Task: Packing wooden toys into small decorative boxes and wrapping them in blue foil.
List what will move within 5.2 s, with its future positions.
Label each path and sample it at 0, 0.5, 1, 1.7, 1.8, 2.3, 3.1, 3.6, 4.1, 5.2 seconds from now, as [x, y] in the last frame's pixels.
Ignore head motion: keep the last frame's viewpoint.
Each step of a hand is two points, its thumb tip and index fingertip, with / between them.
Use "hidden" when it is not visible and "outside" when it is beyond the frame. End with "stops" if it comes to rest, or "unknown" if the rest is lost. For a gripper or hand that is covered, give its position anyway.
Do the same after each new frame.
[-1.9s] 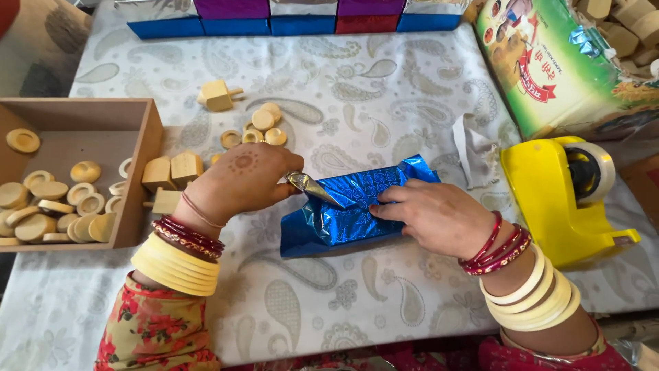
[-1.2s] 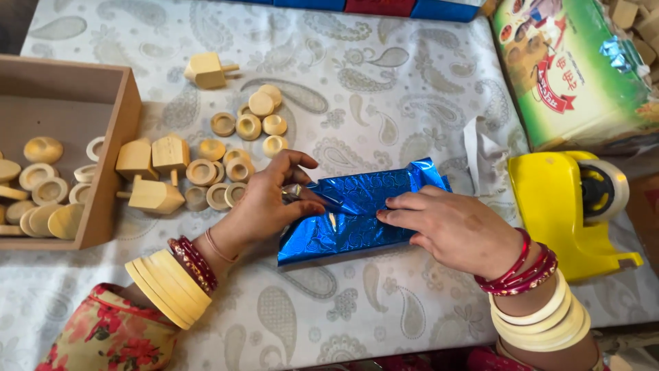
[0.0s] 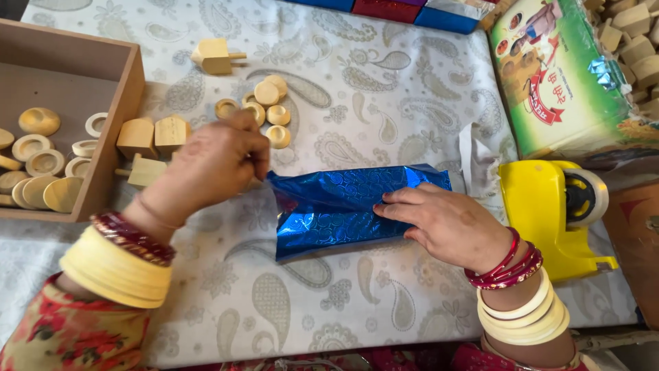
box wrapped in blue foil: [356, 209] [362, 198] [376, 208] [371, 207] [370, 208] [360, 206] [369, 212] [364, 223] [357, 233] [346, 225]
left hand: [256, 167]/[264, 173] [359, 245]/[362, 197] [361, 251]/[363, 209] [362, 255]/[364, 210] [362, 255]/[363, 211] [369, 263]/[369, 211] [372, 248]/[362, 227] [366, 227]/[364, 220] [357, 203]/[362, 199] [360, 188]/[360, 188]
right hand: [409, 238]/[376, 210] [412, 234]/[383, 206] [460, 201]/[441, 157] [418, 185]/[421, 155] [410, 190]/[416, 152] [398, 251]/[381, 219] [552, 239]/[582, 206] [373, 299]/[390, 246] [361, 297]/[377, 228] [356, 273]/[354, 211]

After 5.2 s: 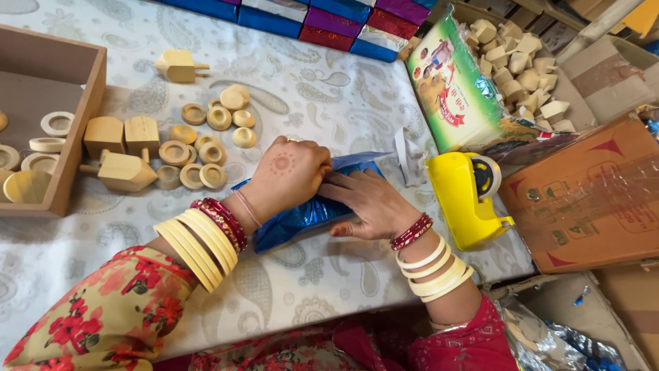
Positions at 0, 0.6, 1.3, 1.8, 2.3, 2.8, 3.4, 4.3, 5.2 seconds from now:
box wrapped in blue foil: [314, 201] [328, 192] [319, 196] [319, 193] [321, 185] [313, 189] [306, 180] [315, 186] [315, 184]
left hand: [323, 168]/[322, 169] [317, 154]/[316, 153] [311, 181]/[311, 131] [308, 193]/[336, 138] [331, 227]/[330, 171] [335, 222]/[326, 192] [328, 213]/[315, 193] [325, 214]/[308, 200] [327, 214]/[315, 196]
right hand: [328, 239]/[319, 189] [329, 248]/[310, 192] [335, 244]/[312, 182] [373, 197]/[343, 162] [356, 215]/[337, 186] [344, 219]/[339, 188] [521, 208]/[523, 207] [512, 218]/[509, 218] [494, 244]/[508, 240]

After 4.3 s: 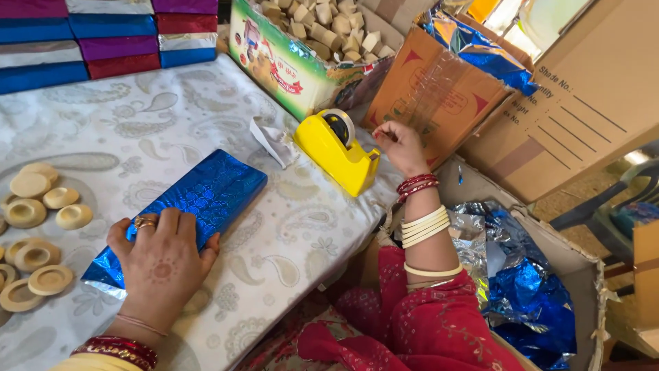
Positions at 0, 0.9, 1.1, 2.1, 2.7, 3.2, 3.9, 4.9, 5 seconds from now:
box wrapped in blue foil: [185, 216] [183, 214] [184, 215] [182, 214] [182, 199] [218, 189] [183, 186] [184, 190] [182, 193]
left hand: [213, 235]/[187, 233] [215, 233]/[192, 225] [219, 234]/[197, 227] [221, 230]/[202, 221] [217, 221]/[193, 209] [199, 211]/[194, 185] [178, 195]/[145, 187] [183, 192]/[158, 178] [185, 192]/[158, 179]
right hand: [378, 137]/[376, 138] [383, 164]/[390, 154] [390, 170]/[393, 156] [209, 200]/[192, 180] [223, 179]/[206, 138] [220, 177]/[232, 168] [205, 178]/[206, 163] [208, 166]/[197, 137] [217, 150]/[214, 136]

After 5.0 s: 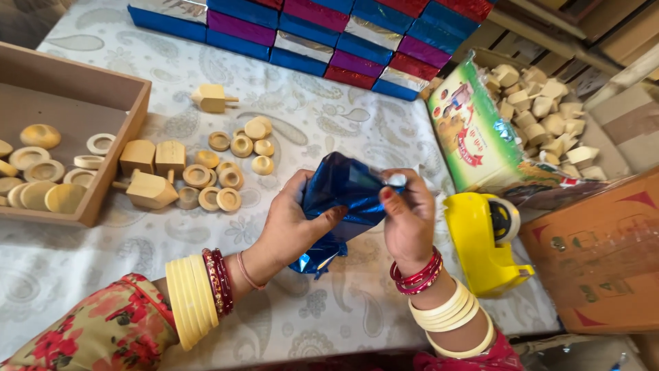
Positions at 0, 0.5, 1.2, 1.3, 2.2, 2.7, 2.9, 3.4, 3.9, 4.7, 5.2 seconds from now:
box wrapped in blue foil: [340, 206] [347, 207] [343, 211] [342, 211] [339, 217] [362, 228] [343, 221] [349, 221] stops
left hand: [344, 209]/[332, 185] [343, 209]/[329, 184] [346, 214]/[329, 184] [345, 214]/[329, 186] [345, 217]/[331, 164] [368, 190]/[385, 190] [356, 159]/[366, 152] [321, 203]/[338, 185] [342, 220]/[353, 190] [345, 201]/[358, 189] [335, 218]/[352, 195]
right hand: [389, 191]/[393, 177] [420, 193]/[414, 174] [368, 227]/[349, 181] [364, 229]/[346, 179] [370, 224]/[348, 196] [367, 233]/[349, 204] [368, 232]/[348, 205] [375, 230]/[350, 199] [364, 222]/[349, 203] [365, 229]/[373, 192] [369, 221]/[368, 202]

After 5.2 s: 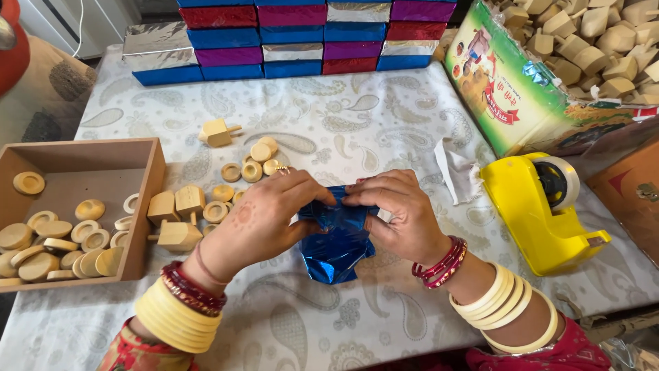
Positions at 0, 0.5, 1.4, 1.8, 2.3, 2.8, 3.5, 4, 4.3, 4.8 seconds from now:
box wrapped in blue foil: [337, 229] [331, 224] [329, 221] [329, 220] [317, 227] [327, 212] [327, 212] stops
left hand: [316, 227]/[326, 202] [314, 223]/[323, 213] [328, 219]/[310, 173] [325, 223]/[316, 185] [316, 229]/[308, 189] [324, 214]/[313, 181] [324, 210]/[309, 181] [321, 199]/[304, 177] stops
right hand: [361, 219]/[351, 202] [360, 213]/[353, 214] [360, 232]/[349, 226] [340, 219]/[347, 161] [460, 176]/[486, 135] [580, 214]/[575, 214] [598, 241]/[624, 220] [568, 249]/[595, 244] [428, 225]/[451, 206] [344, 197]/[367, 167]

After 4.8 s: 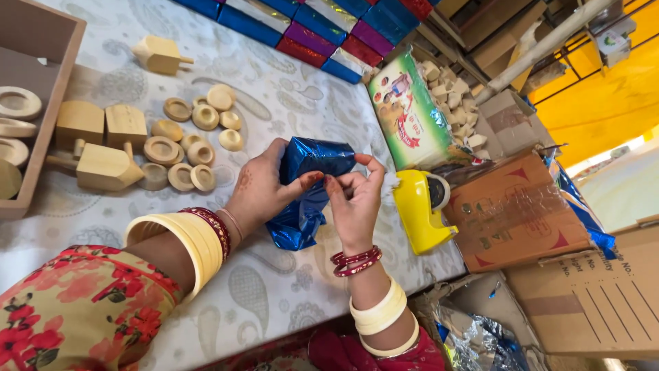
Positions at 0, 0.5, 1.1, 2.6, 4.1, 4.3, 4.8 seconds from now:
box wrapped in blue foil: [307, 185] [311, 188] [320, 174] [316, 168] [326, 184] [331, 181] [329, 178]
left hand: [319, 179]/[293, 152] [315, 176]/[299, 152] [309, 185]/[308, 138] [310, 194]/[286, 127] [325, 170]/[331, 134] [311, 152]/[306, 143] [299, 161]/[311, 143]
right hand: [329, 180]/[356, 159] [326, 193]/[346, 156] [323, 189]/[323, 141] [336, 178]/[342, 141] stops

